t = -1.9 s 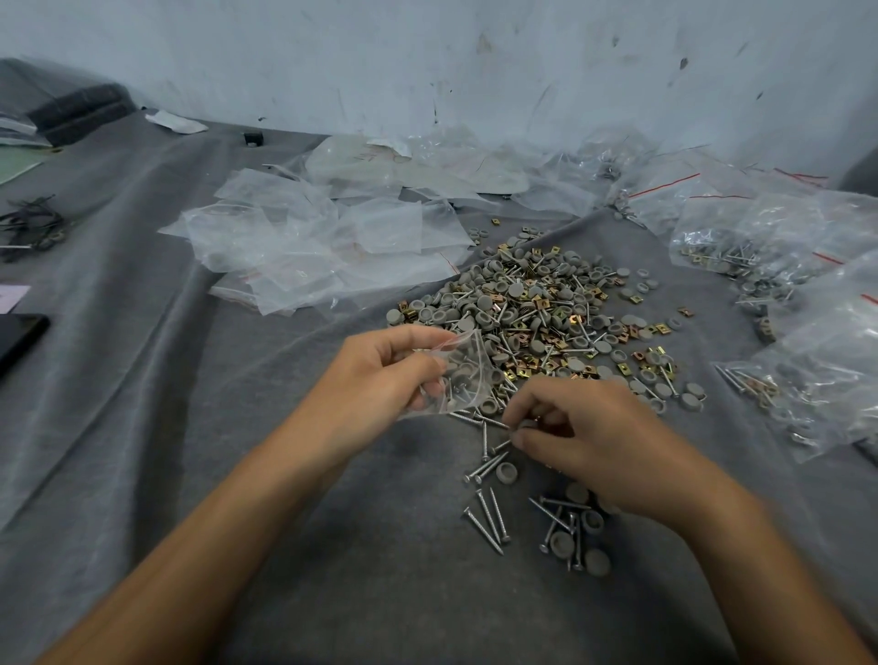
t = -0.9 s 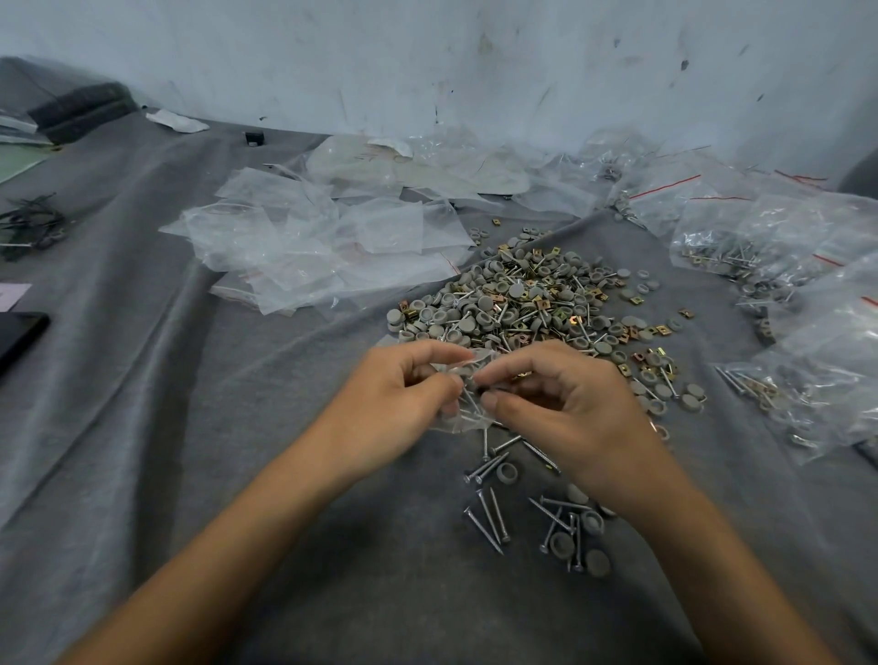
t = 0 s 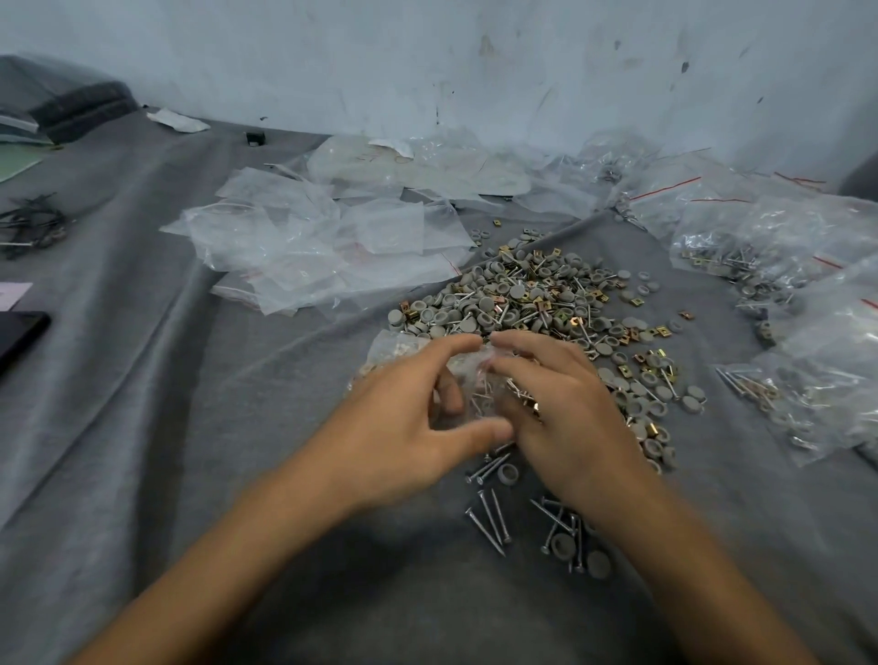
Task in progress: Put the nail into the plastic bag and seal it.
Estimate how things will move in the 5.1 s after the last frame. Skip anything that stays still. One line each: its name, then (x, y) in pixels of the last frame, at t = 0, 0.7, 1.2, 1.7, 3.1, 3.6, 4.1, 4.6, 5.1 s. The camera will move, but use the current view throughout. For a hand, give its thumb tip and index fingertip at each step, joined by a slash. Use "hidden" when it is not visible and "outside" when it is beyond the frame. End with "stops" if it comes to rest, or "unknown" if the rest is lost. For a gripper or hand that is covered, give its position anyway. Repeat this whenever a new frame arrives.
small clear zip bag: (460, 377) (429, 400) (448, 424) (459, 442) (454, 384) hidden hidden hidden hidden
left hand: (503, 422)/(488, 340) (433, 324)/(440, 312) (462, 348)/(467, 346) (489, 375)/(489, 371) (417, 306)/(414, 304) unknown
right hand: (505, 396)/(482, 363) (506, 358)/(504, 354) (483, 376)/(482, 341) (488, 392)/(489, 391) (484, 382)/(477, 390) unknown

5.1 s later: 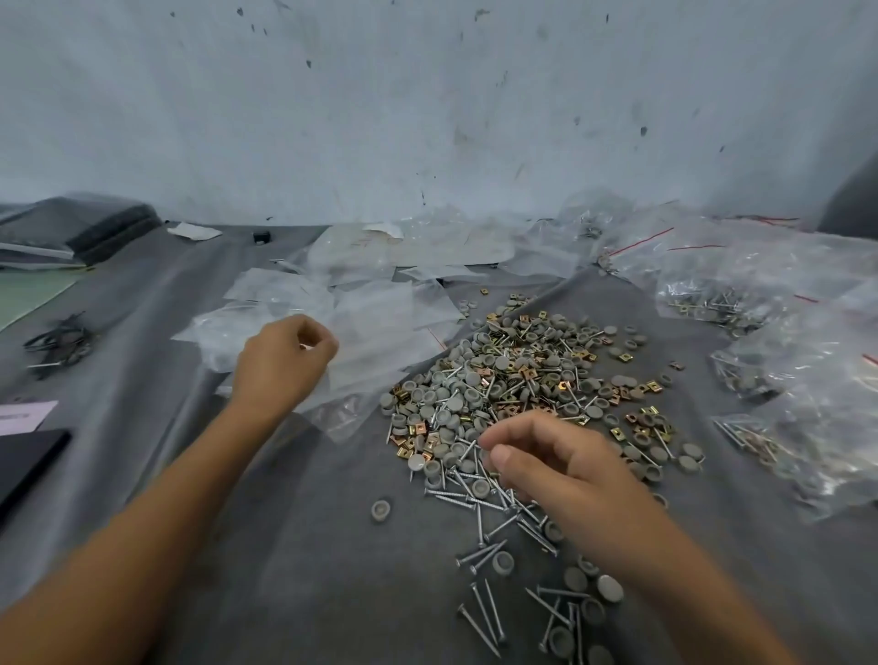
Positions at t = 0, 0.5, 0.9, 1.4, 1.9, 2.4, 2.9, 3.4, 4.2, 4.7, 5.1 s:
small clear zip bag: (313, 343) (328, 275) (418, 406) (414, 416) (431, 427) (415, 461) (436, 479) (390, 456) stops
small bunch of steel nails: (481, 617) (481, 617) (481, 617) (481, 617) (481, 617) (481, 617) (481, 617) (481, 617) (481, 617) (509, 512) (497, 457)
left hand: (329, 338)/(329, 344) (289, 249)/(299, 257) (352, 379)/(379, 379) (358, 404)/(360, 412) (380, 415)/(379, 428) (477, 536)/(466, 450) (425, 475)/(427, 457) (409, 476)/(405, 479) (408, 467)/(434, 428) (416, 474)/(438, 433) (415, 475)/(444, 430)
right hand: (491, 450)/(479, 445) (477, 447)/(476, 417) (446, 457)/(437, 438) (466, 439)/(442, 437) (468, 440)/(451, 439) (463, 466)/(443, 456) (452, 495)/(434, 436) (498, 482)/(485, 444) outside/(466, 569) (498, 511)/(490, 501) (500, 461)/(493, 457)

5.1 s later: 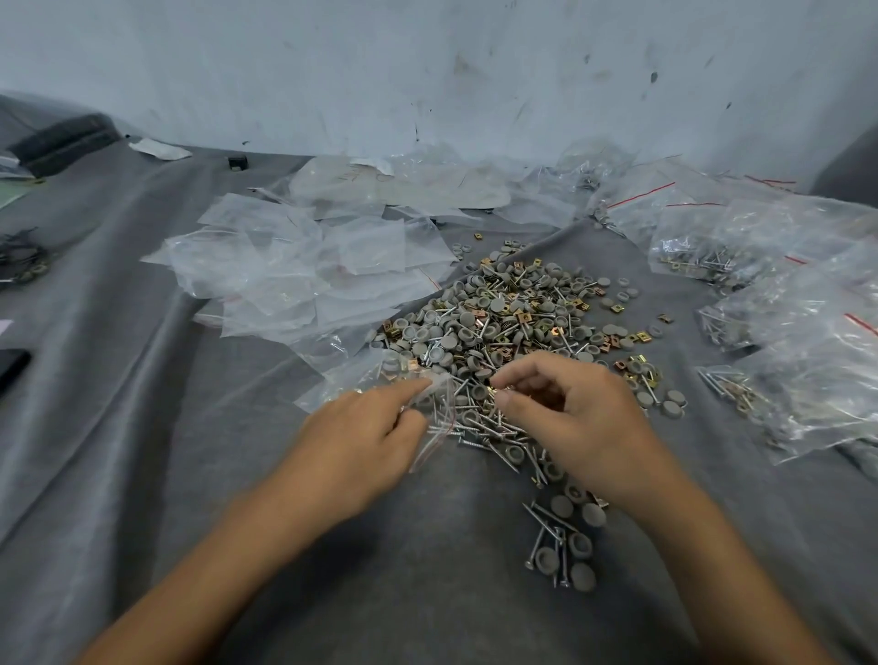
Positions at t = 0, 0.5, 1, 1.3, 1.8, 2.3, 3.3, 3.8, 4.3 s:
small clear zip bag: (391, 387) (384, 391) (413, 397) (419, 397) (426, 402) stops
steel nail: hidden hidden (475, 445) (482, 437) (484, 378) (461, 398) hidden hidden hidden
left hand: (411, 405)/(439, 366) (425, 412)/(473, 392) (420, 399)/(465, 367) (420, 404)/(465, 372) (424, 405)/(470, 374) (426, 408)/(474, 373) (423, 402)/(472, 370) (418, 404)/(448, 357) (420, 406)/(452, 362)
right hand: (498, 395)/(492, 391) (448, 419)/(438, 391) (474, 455)/(492, 431) (472, 441)/(487, 438) (495, 387)/(492, 395) (466, 402)/(463, 388) (470, 396)/(458, 370) (465, 450)/(477, 432) (472, 426)/(472, 426)

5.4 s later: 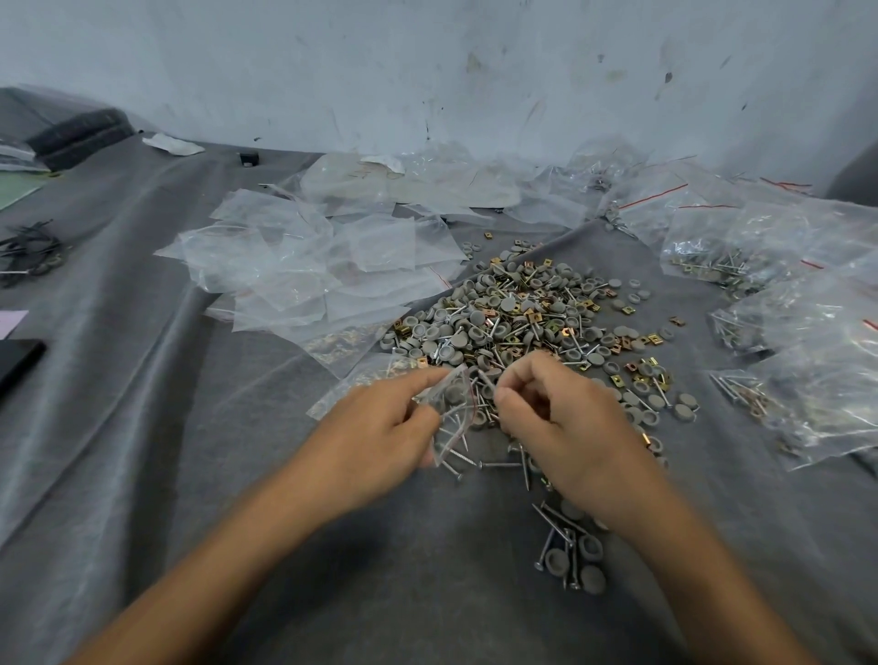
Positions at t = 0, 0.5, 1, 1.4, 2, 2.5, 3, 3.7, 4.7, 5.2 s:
small clear zip bag: (443, 403) (442, 405) (434, 394) (433, 394) (436, 399) (436, 401) (438, 400) (357, 349) (432, 381) (436, 384)
left hand: (437, 405)/(489, 372) (435, 402)/(482, 369) (420, 390)/(449, 346) (422, 388)/(448, 347) (427, 397)/(457, 359) (423, 396)/(454, 355) (425, 397)/(460, 364) (334, 311)/(373, 296) (401, 366)/(441, 340) (413, 375)/(456, 351)
right hand: (496, 392)/(503, 406) (471, 413)/(465, 401) (445, 462)/(468, 452) (484, 422)/(493, 432) (467, 415)/(454, 393) (470, 436)/(480, 441) (484, 388)/(474, 381) (558, 357)/(548, 354) (507, 379)/(510, 377) (536, 374)/(539, 383)

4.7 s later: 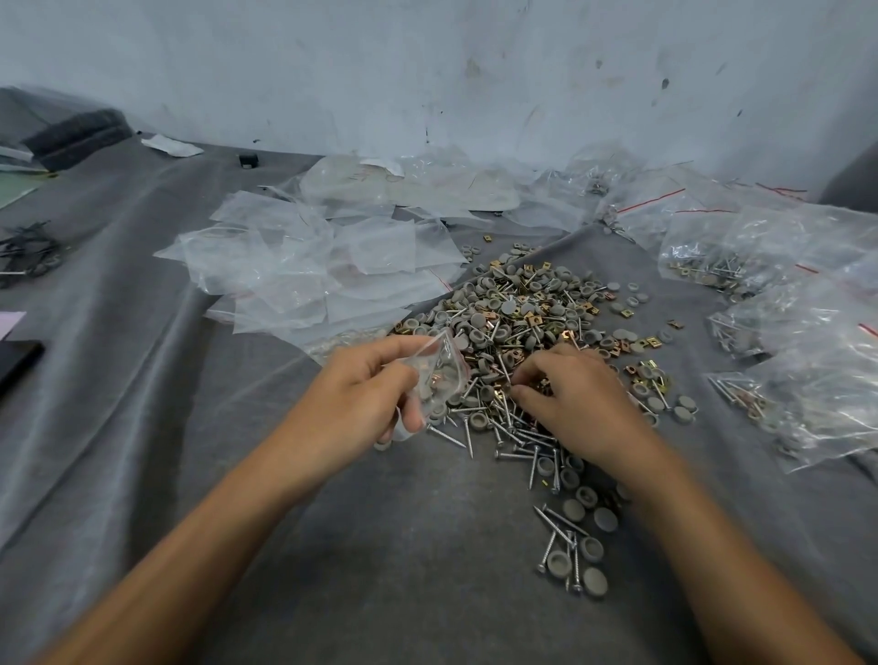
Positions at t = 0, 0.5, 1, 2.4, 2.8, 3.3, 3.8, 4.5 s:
small clear zip bag: (434, 384) (438, 387) (443, 396) stops
left hand: (403, 368)/(443, 343) (415, 378)/(458, 353) (432, 384)/(478, 357) (427, 384)/(474, 358) (422, 382)/(464, 358) (436, 384)/(478, 361) (430, 388)/(473, 359) (428, 386)/(475, 358)
right hand: (508, 382)/(511, 379) (537, 377)/(540, 386) (479, 391)/(480, 391) (511, 393)/(517, 389) (521, 383)/(526, 379) (475, 391)/(471, 371) (509, 368)/(508, 338) (521, 421)/(530, 402)

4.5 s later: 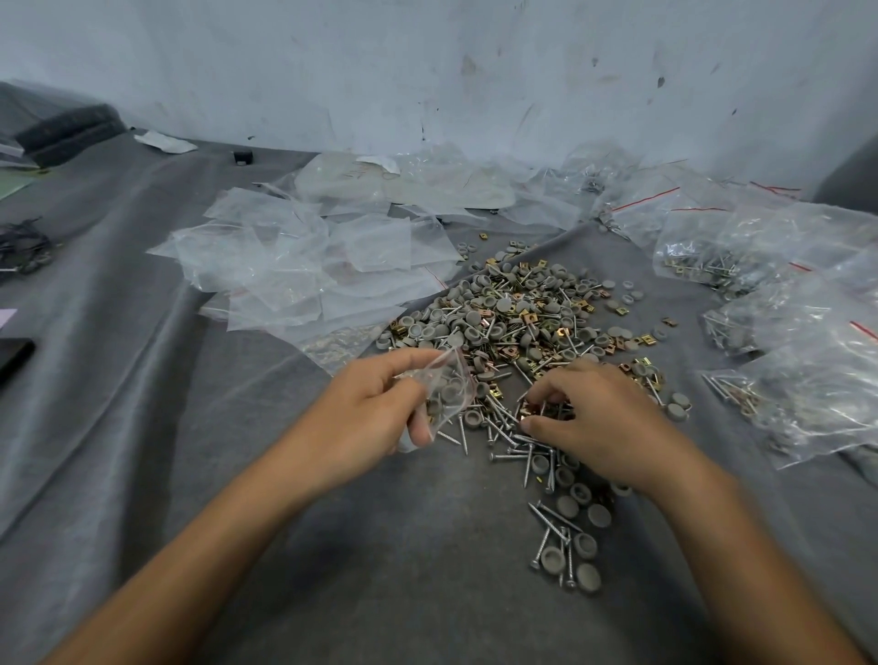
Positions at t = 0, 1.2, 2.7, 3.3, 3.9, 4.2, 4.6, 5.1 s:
small clear zip bag: (442, 394) (441, 393) (444, 395) (444, 398) (445, 397) (444, 397) (438, 392) (279, 345)
left hand: (423, 383)/(470, 355) (421, 386)/(459, 356) (426, 387)/(462, 358) (426, 389)/(468, 365) (424, 389)/(462, 360) (424, 388)/(461, 357) (421, 381)/(465, 362) (234, 299)/(217, 304)
right hand: (515, 418)/(525, 399) (528, 369)/(535, 390) (522, 382)/(528, 393) (508, 365)/(497, 356) (515, 400)/(528, 404) (531, 367)/(528, 381) (484, 375)/(468, 362) (523, 356)/(507, 349)

